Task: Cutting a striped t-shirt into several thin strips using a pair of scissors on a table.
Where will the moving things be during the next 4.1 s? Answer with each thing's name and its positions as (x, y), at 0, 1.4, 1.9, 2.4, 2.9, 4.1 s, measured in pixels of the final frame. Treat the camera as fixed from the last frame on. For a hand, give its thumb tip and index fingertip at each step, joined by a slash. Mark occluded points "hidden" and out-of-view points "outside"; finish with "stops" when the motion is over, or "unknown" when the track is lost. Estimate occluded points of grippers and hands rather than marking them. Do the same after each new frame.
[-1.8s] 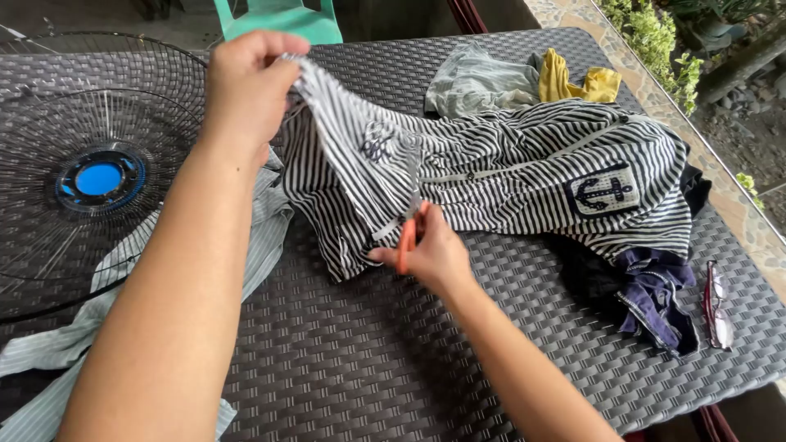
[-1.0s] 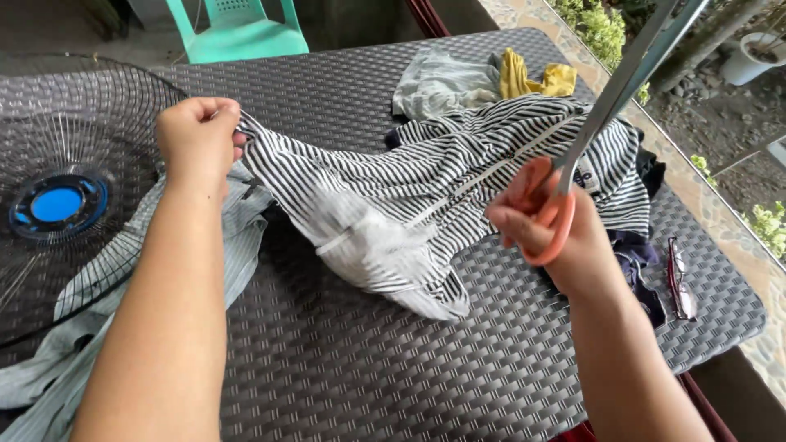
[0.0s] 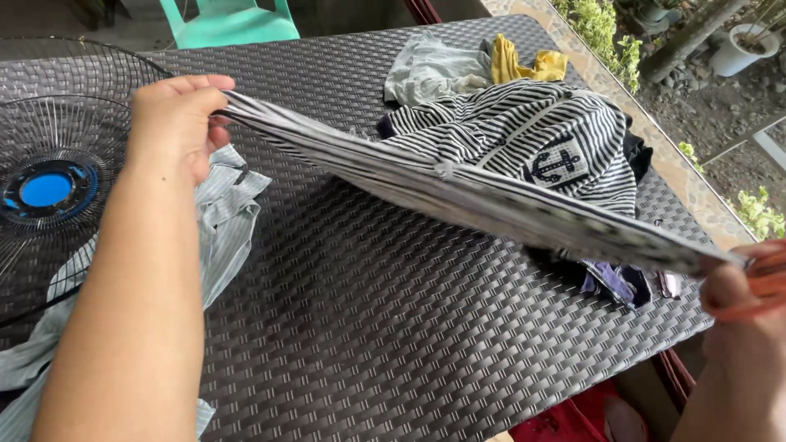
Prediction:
orange-handled scissors: (755, 280) (502, 166) (482, 181) (460, 187) (457, 184) (470, 182)
black-and-white striped t-shirt: (491, 172) (454, 197) (454, 197) (452, 199) (450, 196) (442, 197)
left hand: (222, 96)/(226, 82) (344, 149)/(332, 137) (352, 174)/(340, 159) (384, 144)/(371, 104) (353, 170)/(312, 140) (349, 248)/(345, 250)
right hand: (729, 264)/(744, 264) (476, 195)/(479, 201) (464, 206)/(469, 209) (449, 210)/(458, 203) (441, 209)/(444, 207) (453, 200)/(450, 204)

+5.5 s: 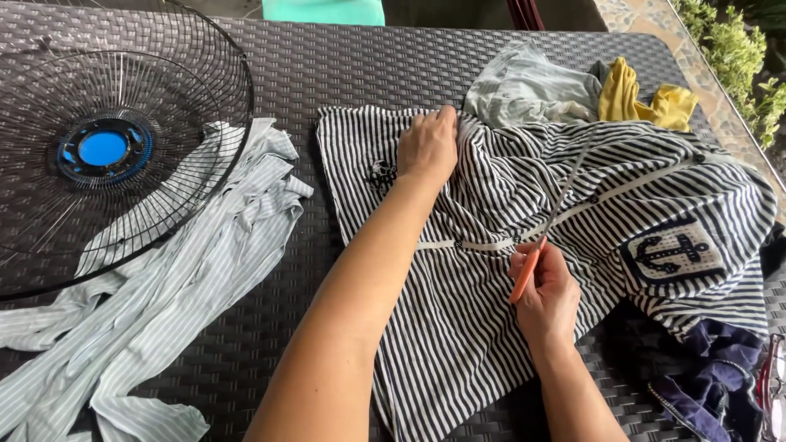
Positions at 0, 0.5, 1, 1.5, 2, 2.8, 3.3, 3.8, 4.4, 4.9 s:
orange-handled scissors: (547, 231) (542, 231) (542, 233) (538, 235) (534, 231) (537, 237) (534, 231) (542, 235) (616, 232) outside
black-and-white striped t-shirt: (522, 233) (524, 240) (516, 244) (519, 250) (512, 248) (517, 248) (514, 245) (517, 250) (524, 250) (524, 250)
left hand: (451, 128)/(447, 126) (364, 254)/(362, 248) (374, 275)/(364, 275) (385, 279)/(346, 253) (323, 257)/(325, 239) (343, 233)/(326, 233) (313, 233)/(305, 241) (449, 221)/(426, 177) (386, 286)/(382, 282) outside/(416, 437)
right hand: (526, 255)/(522, 252) (515, 258)/(517, 257) (518, 257)/(517, 260) (515, 258)/(513, 260) (512, 257)/(511, 260) (514, 258)/(513, 258) (513, 255)/(514, 264) (519, 257)/(520, 262) (555, 250)/(572, 263) outside

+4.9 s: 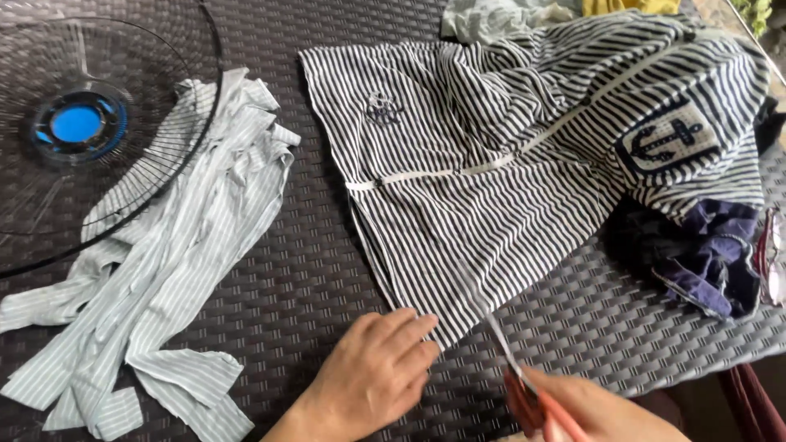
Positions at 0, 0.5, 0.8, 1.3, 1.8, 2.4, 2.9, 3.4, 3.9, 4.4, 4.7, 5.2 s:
orange-handled scissors: (510, 359) (495, 405) (481, 393) (483, 398) (464, 363) (453, 340) (442, 313) (430, 285) (415, 255) (415, 248) (403, 232) (414, 229)
left hand: (417, 365)/(427, 342) (424, 356)/(431, 346) (432, 364)/(433, 352) (435, 357)/(429, 349) (433, 366)/(432, 359) (436, 380)/(429, 374) (435, 382)/(432, 374) (438, 386)/(438, 380) (439, 393)/(438, 385) (440, 391)/(440, 384) (450, 406)/(443, 401) (340, 203)/(333, 191)
right hand: (530, 412)/(503, 393) outside (493, 433)/outside (492, 440)/outside (469, 395)/(490, 426) (450, 357)/(463, 389) (434, 322)/(457, 358) (422, 292)/(452, 326) (407, 255)/(432, 300) (411, 256)/(434, 293) (395, 230)/(426, 275) (422, 230)/(429, 274)

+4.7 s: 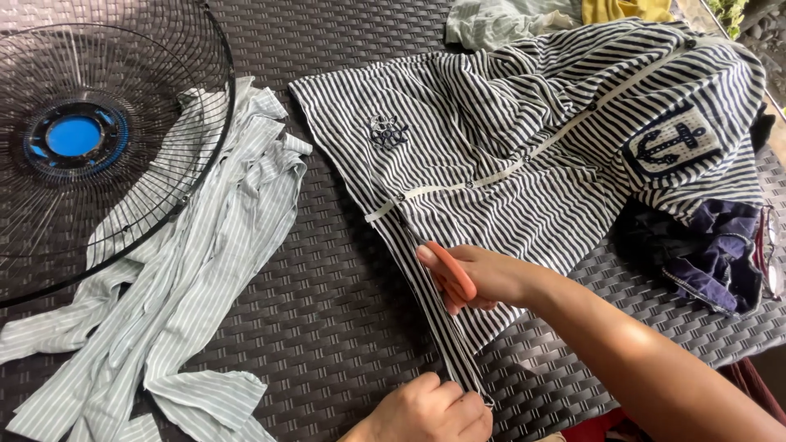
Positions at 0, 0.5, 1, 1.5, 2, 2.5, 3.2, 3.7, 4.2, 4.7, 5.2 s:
orange-handled scissors: (426, 248) (436, 245) (439, 248) (442, 252) (442, 244) (445, 240) (443, 246) (437, 251) (436, 258) (424, 240) (414, 227)
black-and-white striped t-shirt: (524, 162) (533, 166) (537, 164) (539, 165) (544, 167) (542, 168) (545, 169) (545, 165) (539, 161) (536, 159) (531, 161)
left hand: (482, 420)/(475, 415) (363, 221)/(350, 209) (361, 148)/(371, 162) (372, 152)/(351, 179) (360, 186)/(375, 183) (370, 200)/(387, 208) (344, 191)/(362, 215) (377, 222)/(346, 198) (373, 216)/(381, 216) (388, 223)/(377, 212) (394, 228)/(381, 212)
right hand: (420, 247)/(449, 290) (446, 246)/(452, 289) (453, 250)/(461, 295) (452, 255)/(456, 294) (462, 241)/(468, 298) (475, 232)/(471, 298) (463, 243)/(467, 298) (445, 247)/(452, 294) (436, 259)/(458, 298) (420, 234)/(447, 281) (410, 223)/(432, 270)

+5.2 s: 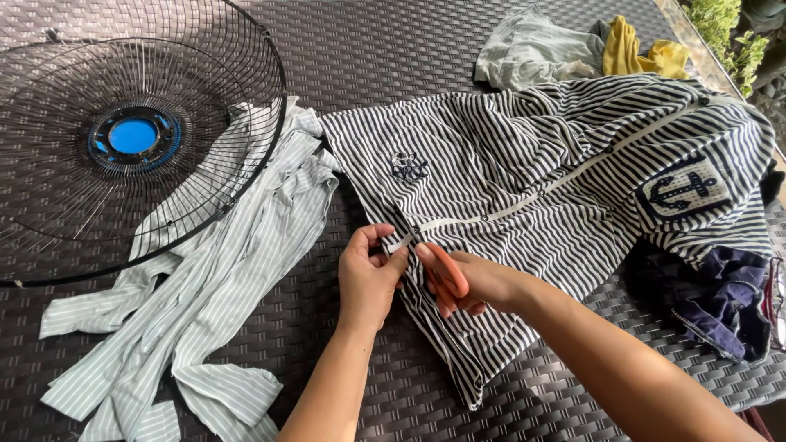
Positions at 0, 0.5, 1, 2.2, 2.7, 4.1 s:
orange-handled scissors: (425, 248) (423, 246) (428, 242) (421, 243) (417, 233) (417, 230)
left hand: (405, 248)/(394, 232) (385, 196)/(341, 189) (367, 172)/(364, 187) (372, 195)/(352, 161) (370, 203)/(347, 159) (372, 194)/(349, 168)
right hand: (422, 244)/(439, 291) (435, 241)/(436, 283) (443, 242)/(438, 283) (424, 236)/(424, 276) (424, 220)/(420, 269) (427, 217)/(422, 271)

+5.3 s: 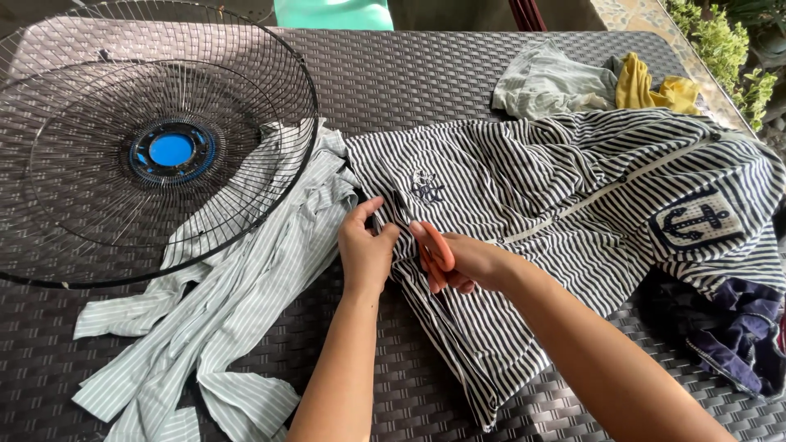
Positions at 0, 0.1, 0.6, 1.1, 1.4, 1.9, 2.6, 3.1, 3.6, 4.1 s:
orange-handled scissors: (420, 230) (417, 229) (415, 231) (406, 209) (401, 193) (387, 169) (441, 129) (466, 126) (415, 144) (581, 217)
black-and-white striped t-shirt: (556, 217) (554, 216) (552, 218) (550, 220) (548, 220) (546, 216) (554, 221) (576, 231) (572, 228) (582, 229)
black-and-white striped fabric strip: hidden hidden hidden hidden hidden hidden (405, 274) (411, 281) (313, 344) (326, 312)
left hand: (391, 226)/(378, 200) (391, 223)/(377, 198) (391, 222)/(369, 191) (393, 224)/(372, 195) (391, 228)/(373, 197) (394, 228)/(374, 196) (389, 229)/(378, 200) outside/(505, 417) outside (433, 260)/(406, 215)
right hand: (416, 220)/(432, 269) (410, 219)/(432, 268) (411, 224)/(430, 266) (398, 203)/(416, 251) (393, 185)/(413, 238) (383, 156)/(408, 212) (427, 128)/(426, 164) (424, 153)/(437, 159) (381, 169)/(387, 174) (525, 232)/(525, 231)

